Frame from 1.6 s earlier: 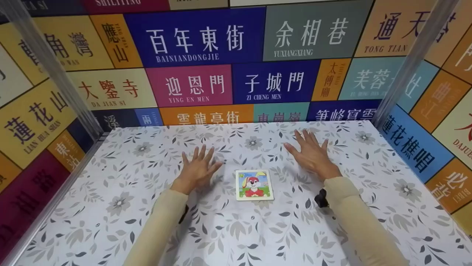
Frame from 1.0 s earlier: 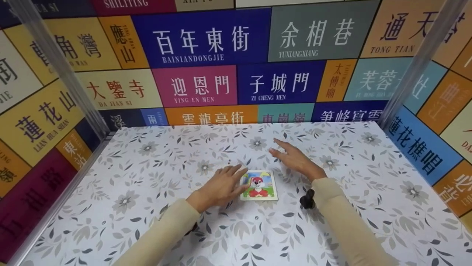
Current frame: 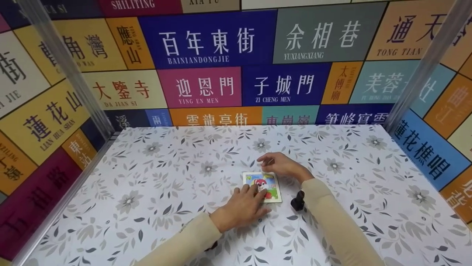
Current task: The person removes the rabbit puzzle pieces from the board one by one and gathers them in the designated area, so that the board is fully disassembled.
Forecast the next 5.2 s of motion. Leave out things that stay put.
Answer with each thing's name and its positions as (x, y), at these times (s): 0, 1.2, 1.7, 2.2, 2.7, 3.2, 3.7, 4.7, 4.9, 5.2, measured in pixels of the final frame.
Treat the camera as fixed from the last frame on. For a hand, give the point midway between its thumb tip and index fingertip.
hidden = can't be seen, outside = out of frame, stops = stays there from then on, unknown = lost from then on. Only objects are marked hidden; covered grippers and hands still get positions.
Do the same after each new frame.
right hand: (264, 162) (263, 171) (262, 171) (262, 172) (260, 171) (259, 172) stops

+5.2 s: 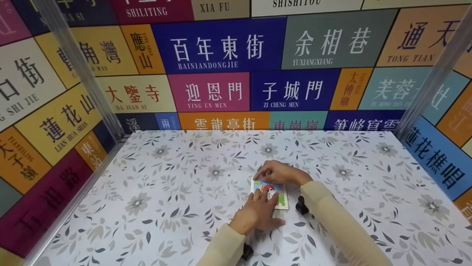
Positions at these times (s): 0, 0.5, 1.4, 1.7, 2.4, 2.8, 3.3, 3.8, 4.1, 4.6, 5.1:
blue and green corner puzzle piece: (259, 183) (259, 183) (259, 182) (259, 182) (259, 182) (259, 182) (259, 182) (257, 181) (259, 179) (278, 169) (289, 175)
right hand: (263, 176) (263, 175) (265, 175) (266, 174) (265, 175) (265, 175) (264, 174) (263, 175) (265, 170) (285, 161) (294, 166)

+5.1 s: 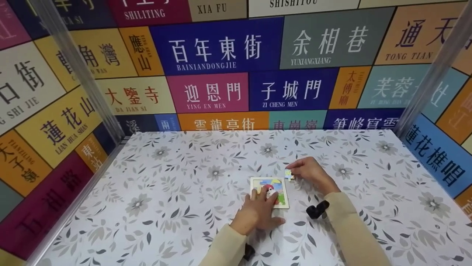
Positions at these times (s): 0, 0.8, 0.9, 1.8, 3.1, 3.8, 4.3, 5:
right hand: (294, 166) (278, 167) (276, 166) (270, 175) (274, 177) (272, 178) (272, 177) (270, 174)

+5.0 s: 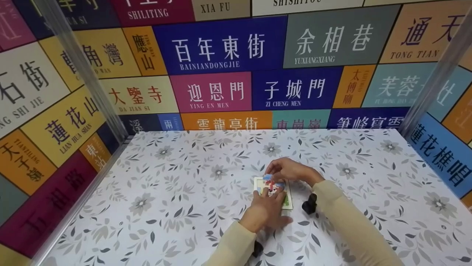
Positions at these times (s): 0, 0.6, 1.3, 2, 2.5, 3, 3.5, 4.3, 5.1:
blue puzzle piece with red cap: (268, 180) (283, 168) (305, 172) hidden hidden hidden (307, 173) stops
blue and yellow corner puzzle piece: (280, 185) (280, 185) (280, 185) (280, 185) (281, 182) (282, 181) (312, 167) (321, 173) (321, 173)
left hand: (294, 202) (293, 201) (293, 202) (291, 202) (286, 206) (284, 206) (285, 206) (288, 205) (288, 210)
right hand: (273, 173) (288, 162) (310, 165) (289, 172) (287, 178) (289, 172) (319, 160) (327, 161) (286, 164)

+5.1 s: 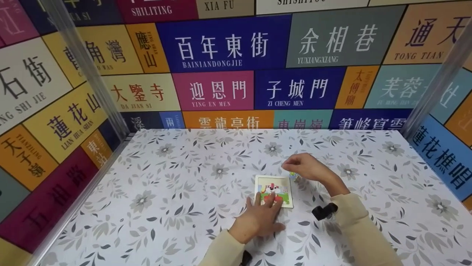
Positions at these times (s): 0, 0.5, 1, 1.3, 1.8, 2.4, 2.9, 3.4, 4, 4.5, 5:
puzzle piece with rabbit ear and greenery: (263, 190) (263, 190) (263, 190) (263, 190) (264, 189) (264, 189) (264, 189) (264, 189) (264, 188) (284, 170) (299, 184)
right hand: (287, 163) (268, 172) (270, 177) (270, 178) (271, 179) (271, 179) (271, 179) (271, 179) (270, 181) (290, 164) (304, 177)

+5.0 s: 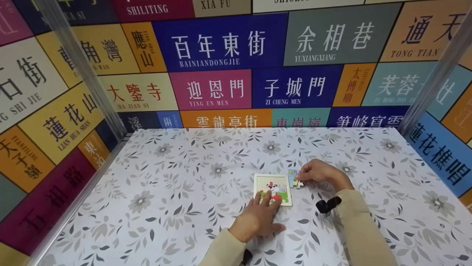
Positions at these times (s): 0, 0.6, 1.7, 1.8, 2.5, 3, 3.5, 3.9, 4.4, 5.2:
right hand: (303, 175) (301, 175) (273, 177) (273, 177) (273, 178) (273, 178) (273, 178) (274, 178) (274, 177) (276, 173)

